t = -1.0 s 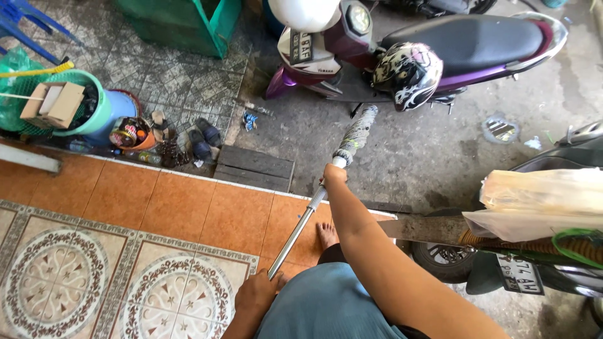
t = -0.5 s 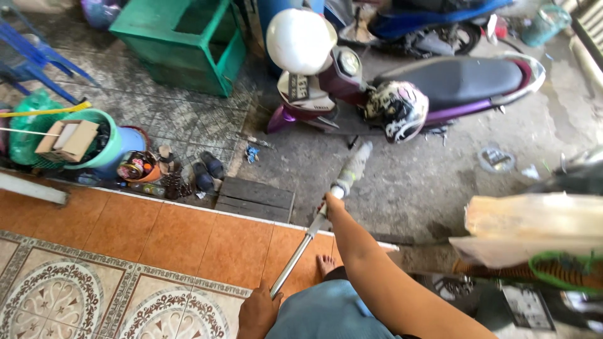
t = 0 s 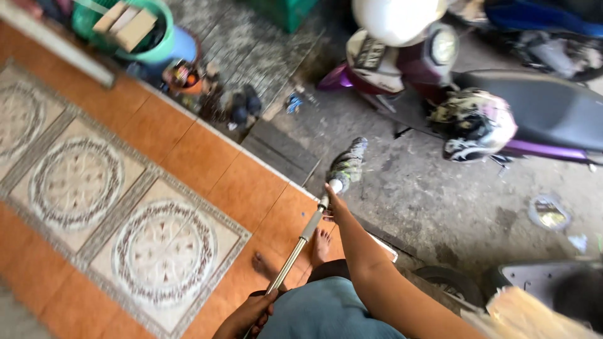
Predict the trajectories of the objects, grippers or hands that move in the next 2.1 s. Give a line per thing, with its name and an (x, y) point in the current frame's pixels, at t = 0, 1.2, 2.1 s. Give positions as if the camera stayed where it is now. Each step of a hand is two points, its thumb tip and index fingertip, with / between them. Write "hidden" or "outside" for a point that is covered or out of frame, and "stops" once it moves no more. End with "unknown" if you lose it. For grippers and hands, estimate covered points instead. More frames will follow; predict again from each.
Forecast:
mop with metal handle and gray head: (312, 224) outside outside
left hand: (275, 287)/(268, 310) outside outside
right hand: (327, 185)/(322, 197) (268, 325)/(274, 318) (294, 322)/(297, 317)

